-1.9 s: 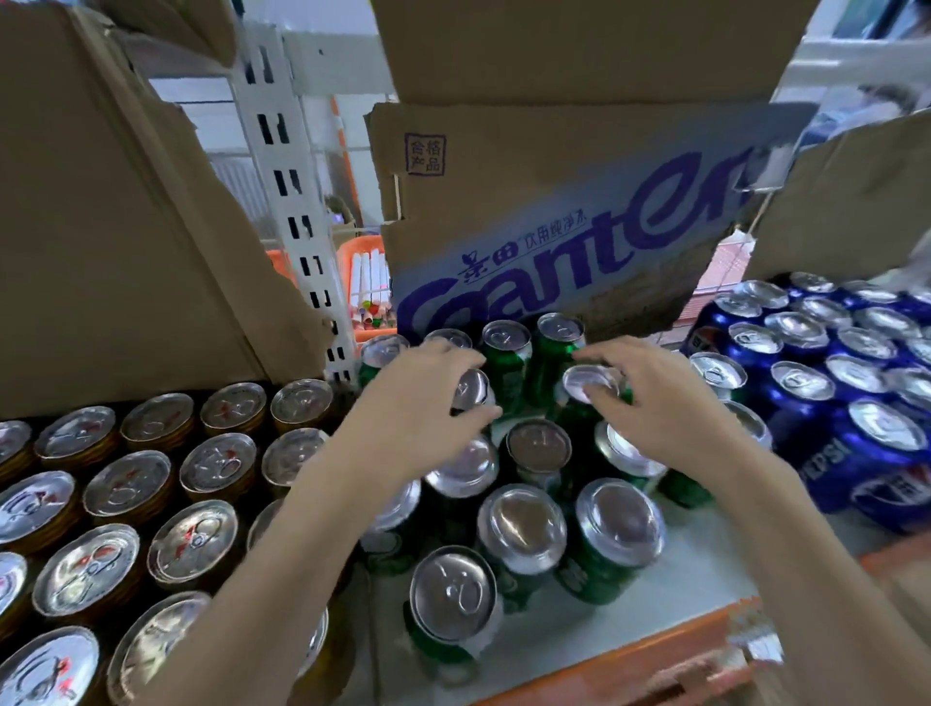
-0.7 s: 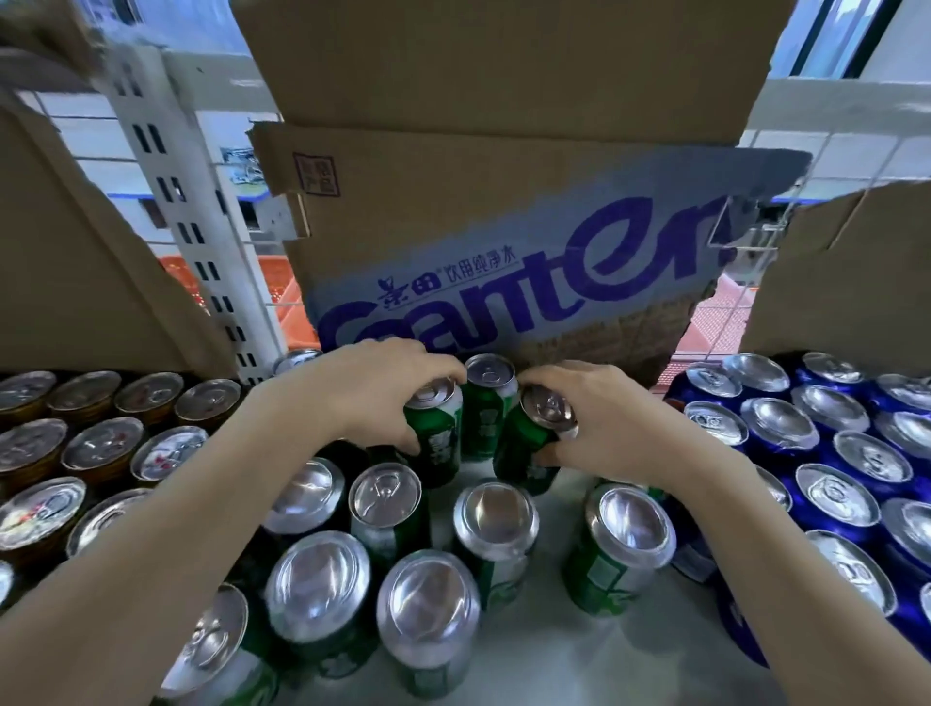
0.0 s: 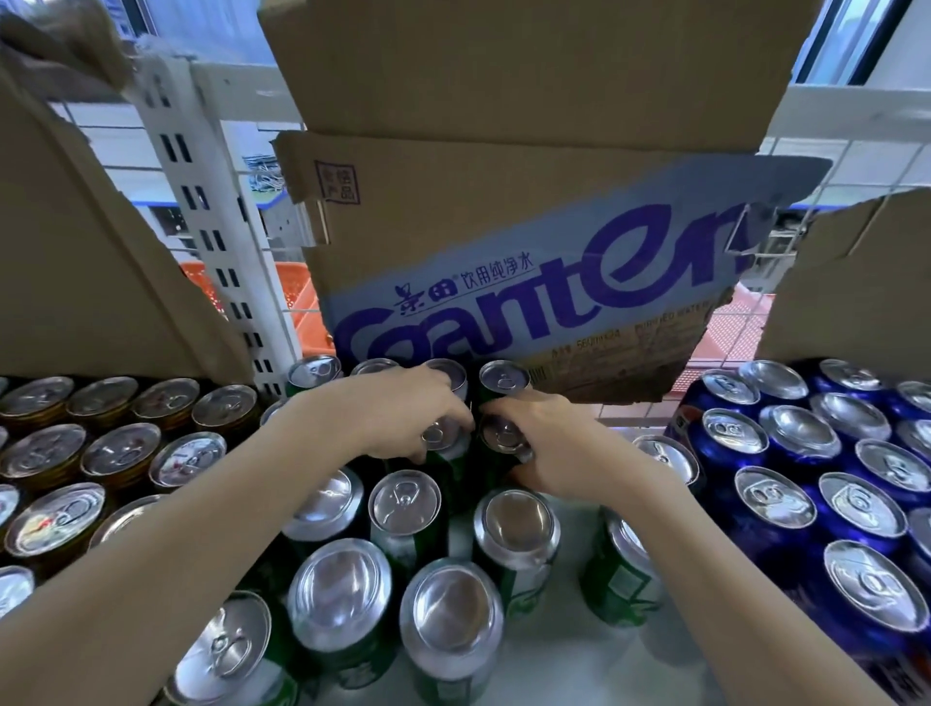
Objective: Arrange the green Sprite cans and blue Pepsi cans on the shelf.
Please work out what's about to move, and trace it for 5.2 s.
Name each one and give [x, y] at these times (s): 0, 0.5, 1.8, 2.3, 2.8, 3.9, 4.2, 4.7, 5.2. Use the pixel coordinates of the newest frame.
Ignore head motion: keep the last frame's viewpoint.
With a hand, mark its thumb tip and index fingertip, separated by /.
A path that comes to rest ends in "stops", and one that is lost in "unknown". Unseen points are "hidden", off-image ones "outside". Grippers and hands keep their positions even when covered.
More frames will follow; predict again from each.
green Sprite can: [503, 448] [505, 445] [525, 441] [523, 438] [525, 440] [527, 452] stops
green Sprite can: [665, 463] [665, 463] [564, 417] [559, 412] [565, 406] [570, 414] stops
green Sprite can: [515, 549] [515, 549] [515, 549] [515, 549] [515, 549] [538, 565] [602, 555] [571, 552] [620, 520]
green Sprite can: [623, 571] [623, 571] [623, 571] [623, 571] [623, 571] [629, 547] [648, 538] [650, 538] [672, 533]
left hand: [432, 452]/[482, 416] [435, 452]/[469, 405] [551, 465]/[518, 443] [540, 467]/[521, 443] [549, 462]/[524, 429] [528, 576]/[538, 478] [600, 584]/[599, 458] [610, 622]/[542, 542] [651, 530]/[569, 416]
right hand: [516, 463]/[480, 411] [510, 462]/[489, 385] [563, 417]/[529, 385] [567, 419]/[534, 362] [573, 409]/[568, 342] [599, 624]/[621, 534] [609, 605]/[637, 525] [614, 608]/[642, 526] [635, 588]/[668, 547]

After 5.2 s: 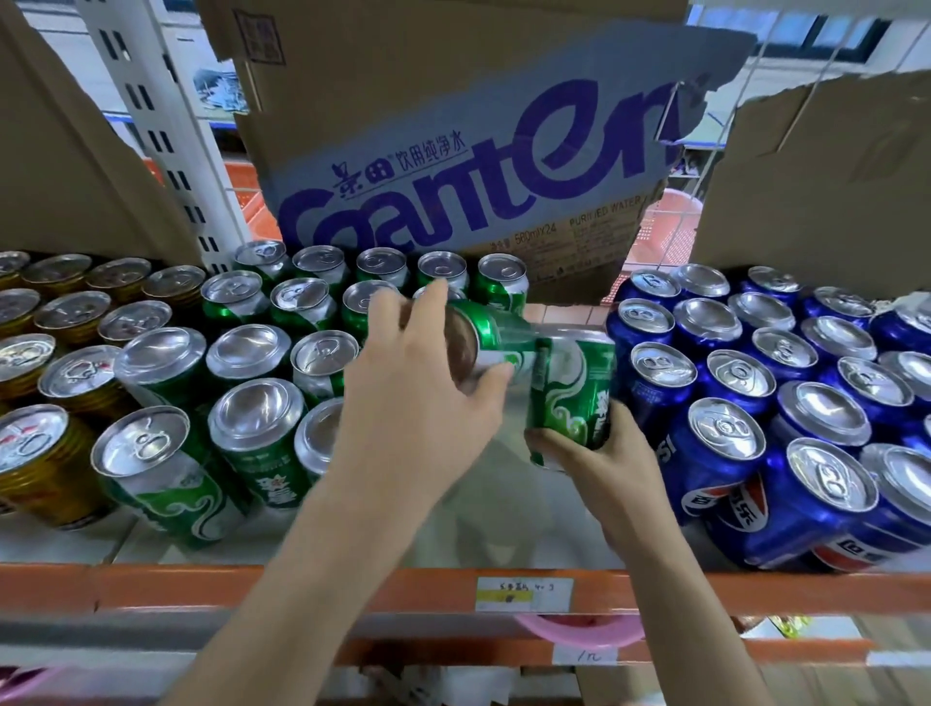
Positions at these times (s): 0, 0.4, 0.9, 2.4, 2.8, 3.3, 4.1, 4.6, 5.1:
green Sprite can: [490, 345] [436, 383] [440, 396] [440, 393] [432, 388] [409, 395] stops
green Sprite can: [570, 396] [532, 417] [509, 411] [501, 410] [492, 415] [470, 407] [345, 376] stops
green Sprite can: [324, 365] [324, 365] [324, 365] [324, 365] [324, 365] [336, 368] [325, 365] [326, 338] [330, 329]
green Sprite can: [249, 358] [249, 358] [249, 358] [249, 358] [249, 358] [249, 358] [249, 358] [253, 340] [224, 320]
left hand: [517, 355]/[454, 255] [459, 387]/[457, 322] [473, 391]/[450, 344] [441, 397]/[462, 328] [433, 396]/[448, 318] [311, 374]/[364, 331] [206, 376]/[257, 312] [246, 375]/[290, 286] [244, 325]/[264, 241]
right hand: [529, 435]/[566, 408] [519, 418]/[550, 346] [510, 412]/[482, 363] [490, 435]/[506, 335] [493, 430]/[508, 335] [485, 425]/[497, 333] [312, 378]/[298, 306] [292, 343]/[316, 308] [289, 302]/[312, 264]

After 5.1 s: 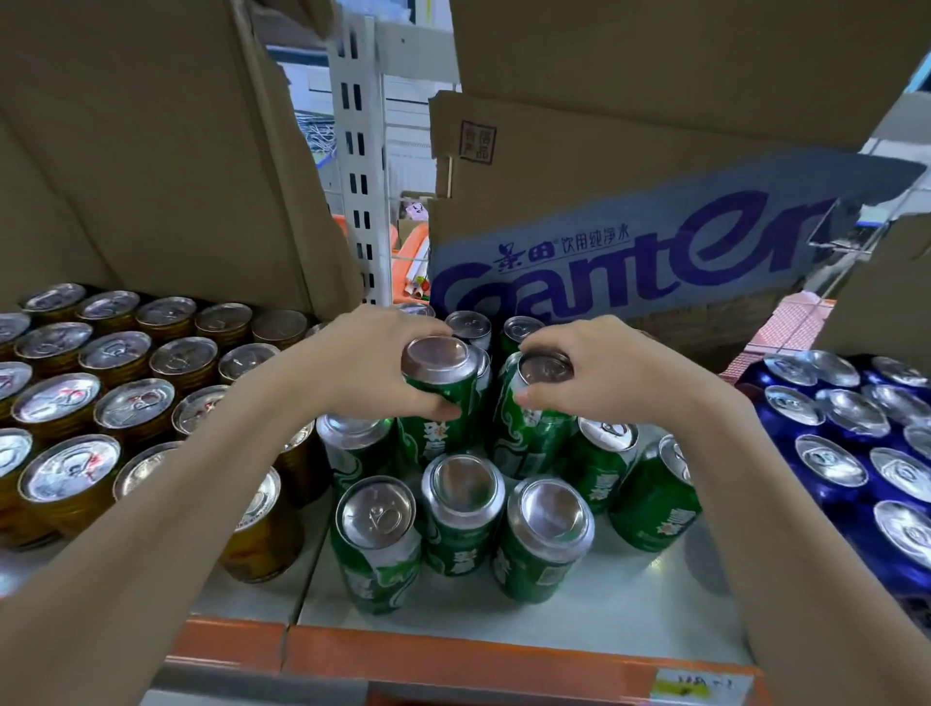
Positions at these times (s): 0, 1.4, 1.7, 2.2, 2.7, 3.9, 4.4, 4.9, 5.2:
green Sprite can: [534, 410] [525, 437] [520, 437] [520, 437] [534, 415] [527, 432] [538, 425] [550, 417] [550, 417]
green Sprite can: [438, 396] [428, 355] [414, 354] [397, 367] [431, 369] [466, 427] [452, 424] stops
green Sprite can: [358, 448] [358, 448] [358, 448] [358, 448] [358, 448] [358, 448] [352, 437] [366, 440] [354, 415]
left hand: [467, 406]/[467, 321] [452, 369]/[431, 290] [452, 366]/[435, 274] [397, 412]/[388, 307] [447, 393]/[432, 298] [423, 421]/[495, 373] [358, 446]/[365, 369] [349, 467]/[390, 369] [369, 459]/[388, 342]
right hand: [506, 385]/[506, 344] [492, 436]/[482, 426] [470, 433]/[522, 399] [475, 429]/[533, 407] [514, 413]/[522, 380] [499, 429]/[540, 412] [446, 410]/[470, 389] [447, 438]/[458, 399] [452, 440]/[464, 400]

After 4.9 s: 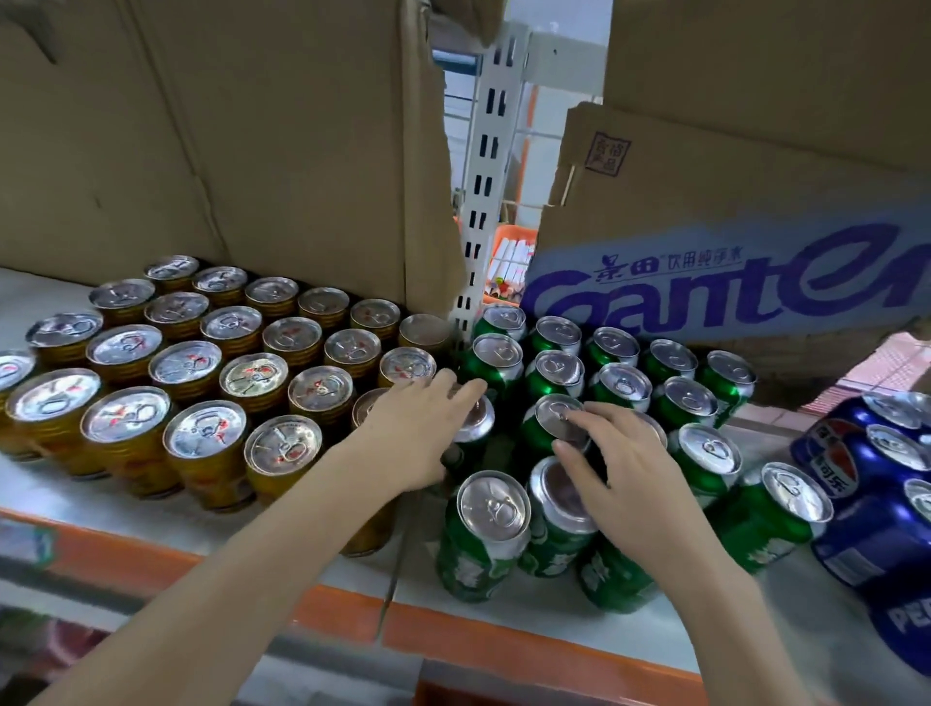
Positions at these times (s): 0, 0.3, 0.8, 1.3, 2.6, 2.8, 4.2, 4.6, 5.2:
green Sprite can: [465, 434] [470, 412] [496, 374] [498, 387] [472, 430] [486, 425] [488, 407] stops
green Sprite can: [483, 534] [483, 534] [483, 534] [483, 534] [483, 534] [483, 534] [485, 528] [463, 520] [484, 521]
green Sprite can: [557, 517] [557, 517] [557, 517] [557, 517] [557, 517] [557, 517] [553, 522] [536, 525] [609, 511]
left hand: [445, 458]/[492, 368] [477, 454]/[507, 342] [482, 428]/[493, 305] [498, 442]/[511, 323] [481, 449]/[496, 374] [508, 442]/[489, 384] [504, 589]/[506, 467] [476, 564]/[468, 459] [499, 563]/[491, 458]
right hand: [554, 442]/[562, 405] [559, 444]/[566, 406] [558, 449]/[565, 418] [558, 444]/[565, 406] [558, 442]/[561, 403] [558, 442]/[562, 404] [557, 556]/[533, 455] [542, 557]/[515, 473] [580, 555]/[669, 497]

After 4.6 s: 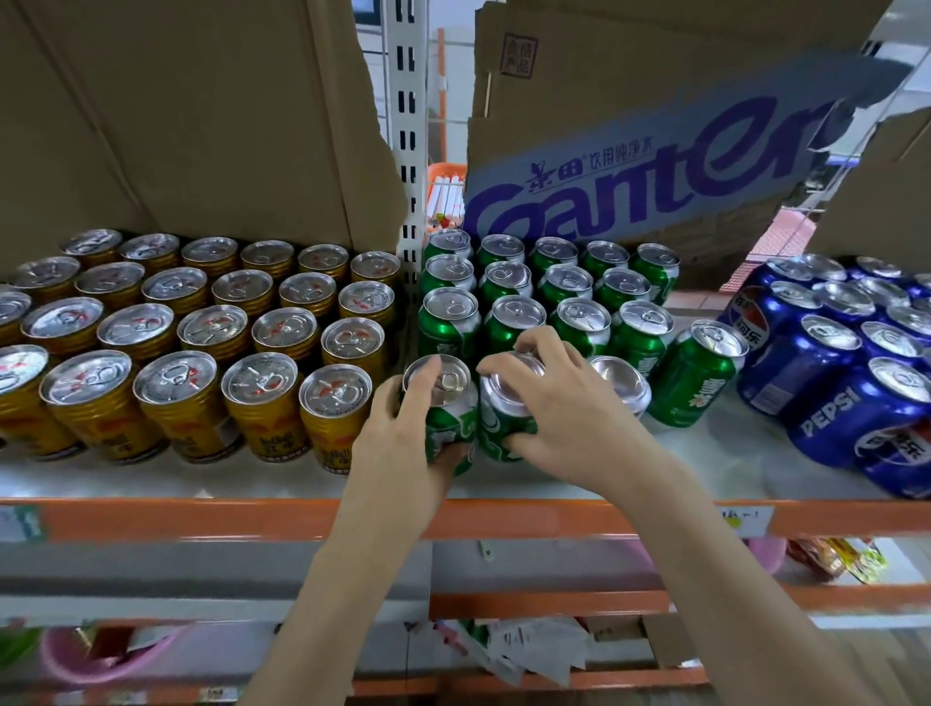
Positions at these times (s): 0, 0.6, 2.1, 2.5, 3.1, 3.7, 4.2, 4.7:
green Sprite can: [444, 410] [461, 407] [455, 396] [453, 393] [445, 388] [446, 386] [429, 381] [429, 381]
green Sprite can: [509, 408] [568, 360] [514, 393] [522, 398] [512, 394] [512, 392] [535, 380] [535, 380]
green Sprite can: [617, 390] [617, 390] [617, 390] [617, 390] [617, 390] [617, 390] [617, 390] [680, 397]
left hand: [463, 446]/[439, 355] [483, 442]/[460, 351] [478, 403]/[445, 334] [439, 410]/[444, 329] [429, 405]/[433, 328] [439, 408]/[434, 340] [550, 378]/[536, 328] [643, 449]/[557, 379]
right hand: [518, 427]/[483, 360] [547, 390]/[612, 330] [490, 409]/[512, 328] [513, 404]/[511, 328] [503, 403]/[499, 358] [513, 402]/[502, 356] [639, 344]/[631, 309] [690, 393]/[742, 310]

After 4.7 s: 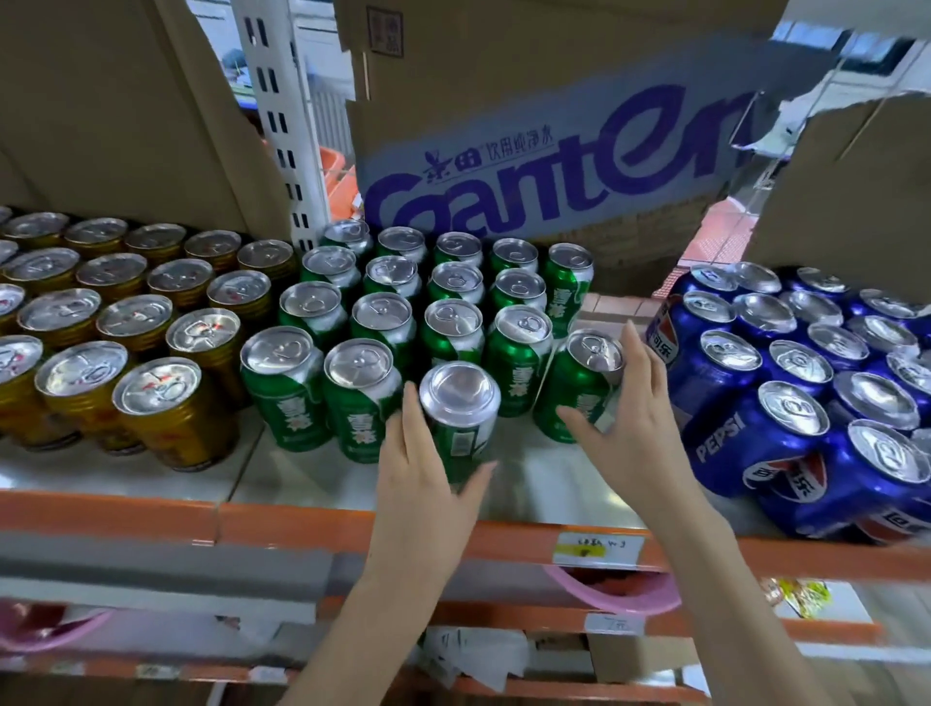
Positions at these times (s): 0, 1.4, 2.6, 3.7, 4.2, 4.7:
green Sprite can: [579, 386] [582, 429] [508, 412] [498, 389] stops
green Sprite can: [458, 418] [512, 442] [454, 408] hidden hidden hidden
left hand: [495, 466]/[409, 386] [558, 436]/[524, 333] [447, 413]/[468, 343] [766, 318]/[725, 321] [709, 274]/[683, 261] [743, 262]/[719, 240]
right hand: [561, 408]/[621, 320] [555, 435]/[581, 346] [506, 443]/[511, 356] [814, 343]/[814, 306] [772, 272]/[756, 251] [753, 303]/[723, 265]

